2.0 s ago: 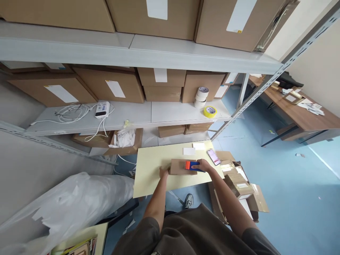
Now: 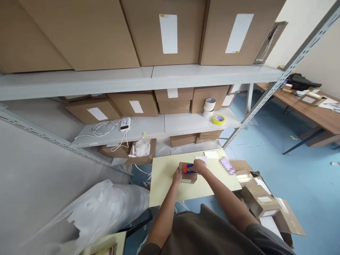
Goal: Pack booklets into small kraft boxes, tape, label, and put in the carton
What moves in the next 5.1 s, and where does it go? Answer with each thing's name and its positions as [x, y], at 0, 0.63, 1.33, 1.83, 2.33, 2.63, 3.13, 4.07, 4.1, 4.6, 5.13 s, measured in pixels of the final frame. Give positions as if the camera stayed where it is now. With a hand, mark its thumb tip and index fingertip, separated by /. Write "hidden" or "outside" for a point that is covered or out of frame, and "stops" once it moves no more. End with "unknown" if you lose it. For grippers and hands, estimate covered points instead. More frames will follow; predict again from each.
small kraft box: [188, 174] [193, 172] [185, 174] [200, 175] [189, 171] [182, 169] [188, 169] [187, 169] [187, 169] [186, 168] [183, 165]
orange and blue tape dispenser: [190, 169] [216, 173] [185, 172] [226, 178] [207, 173] [187, 166] [205, 168] [215, 174] stops
left hand: [181, 166]/[183, 167] [186, 166]/[188, 167] [177, 168]/[176, 166] [191, 169]/[189, 167] [178, 166]/[176, 166] [176, 162]/[177, 163] [182, 165]/[181, 168] [182, 165]/[181, 168] [182, 165]/[181, 168] [180, 165]/[180, 163] [182, 179]/[179, 173]
right hand: [188, 171]/[194, 165] [213, 174]/[220, 174] [183, 173]/[189, 169] [222, 178]/[229, 179] [205, 174]/[212, 175] [185, 168]/[192, 166] [204, 170]/[210, 167] [216, 181]/[216, 175] [215, 180]/[215, 174] [193, 166]/[194, 163] [189, 181]/[190, 173]

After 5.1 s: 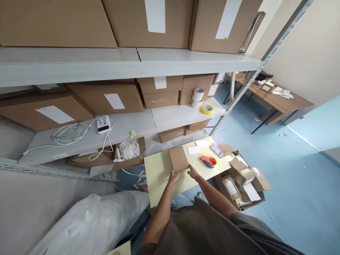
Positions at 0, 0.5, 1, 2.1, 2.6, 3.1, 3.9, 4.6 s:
strip of white labels: [193, 150] [193, 150] [193, 148] [205, 142] [209, 140] [209, 141] stops
left hand: [180, 172]/[175, 167] [186, 150]/[182, 145] [191, 149]/[189, 149] [202, 144]/[201, 143] [206, 143]/[206, 141] [208, 144]/[204, 145] stops
right hand: [188, 172]/[186, 164] [197, 153]/[196, 144] [199, 153]/[195, 149] [211, 138]/[211, 140] [217, 138]/[218, 140] [214, 138]/[214, 140] [214, 139]/[215, 142] [213, 141]/[214, 143]

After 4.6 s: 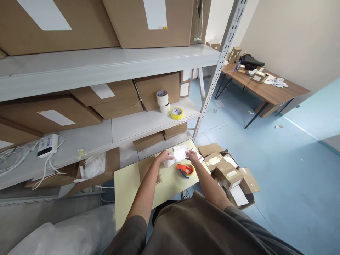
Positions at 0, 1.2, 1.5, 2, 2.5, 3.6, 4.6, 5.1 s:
strip of white labels: [175, 157] [171, 159] [169, 161] stops
white shipping label: hidden hidden [185, 147] [176, 156] [150, 166] [159, 165] [155, 164] [125, 167]
label backing paper: hidden hidden hidden hidden hidden hidden [163, 163] [157, 157]
right hand: [185, 151]/[188, 153] [181, 150]/[184, 150] [188, 145]/[190, 146] [180, 152]/[181, 150] [156, 163]/[156, 158] [161, 167]/[162, 169] [168, 164]/[169, 165] [158, 161]/[162, 162]

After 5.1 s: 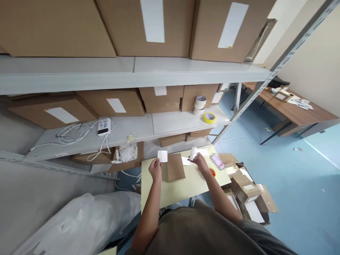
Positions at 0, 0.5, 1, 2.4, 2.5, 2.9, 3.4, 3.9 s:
small kraft box: [175, 167] [175, 167] [175, 167] [174, 166] [174, 167] [174, 166] [162, 168] [179, 156]
white shipping label: [163, 156] [124, 176] [122, 172] [175, 166] [176, 167] [175, 166] hidden hidden
label backing paper: [193, 152] [136, 160] hidden hidden hidden hidden hidden hidden
left hand: [158, 158]/[159, 158] [118, 181]/[122, 179] [123, 176]/[127, 174] [173, 171]/[171, 171] [173, 170]/[171, 169] [177, 171]/[174, 163] [162, 178]/[157, 171] [177, 168]/[173, 156]
right hand: [195, 155]/[196, 157] [136, 158]/[141, 155] [141, 163]/[143, 166] [179, 172]/[180, 168] [179, 172]/[179, 167] [185, 171]/[185, 167] [168, 176]/[168, 174] [182, 170]/[183, 164]

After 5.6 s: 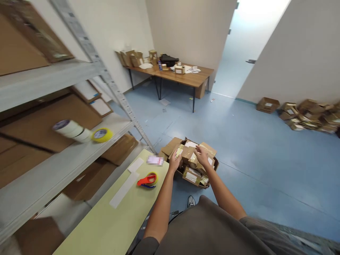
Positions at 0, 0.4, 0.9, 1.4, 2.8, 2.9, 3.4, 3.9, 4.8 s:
orange and blue tape dispenser: [148, 181] [148, 181] [148, 181] [149, 182] [66, 220] [59, 222] [54, 206] [60, 176] [71, 165]
left hand: [180, 154]/[177, 148] [132, 180]/[129, 173] [104, 206]/[103, 199] [137, 206]/[136, 202] [28, 252]/[40, 242] outside/[30, 246] outside/[11, 233] [17, 217]/outside [41, 244]/[25, 244]
right hand: [194, 150]/[195, 145] [144, 172]/[143, 165] [124, 191]/[122, 182] [148, 185]/[148, 183] [78, 224]/[80, 218] [75, 225]/[72, 216] [74, 202]/[64, 196] [73, 179]/[64, 175] [56, 191]/[43, 187]

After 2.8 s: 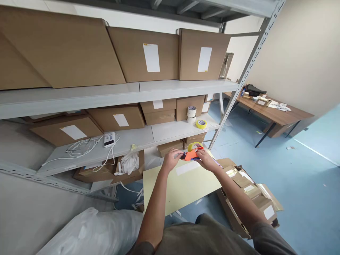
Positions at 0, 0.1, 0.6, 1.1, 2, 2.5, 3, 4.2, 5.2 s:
orange and blue tape dispenser: [192, 152] [190, 150] [189, 142] [188, 130] [184, 128] stops
pink illustrated booklet: hidden hidden hidden hidden outside outside outside outside [183, 173]
left hand: [182, 153]/[184, 153] [179, 150]/[182, 151] [178, 140]/[180, 140] [185, 136]/[176, 128] [173, 155]/[168, 150] [162, 192]/[156, 186] outside outside [181, 181]/[175, 176]
right hand: [194, 159]/[193, 156] [192, 158]/[191, 153] [192, 147]/[189, 140] [192, 135]/[190, 130] [181, 136]/[178, 130] [170, 172]/[164, 169] [131, 253]/[119, 250] outside [190, 174]/[188, 171]

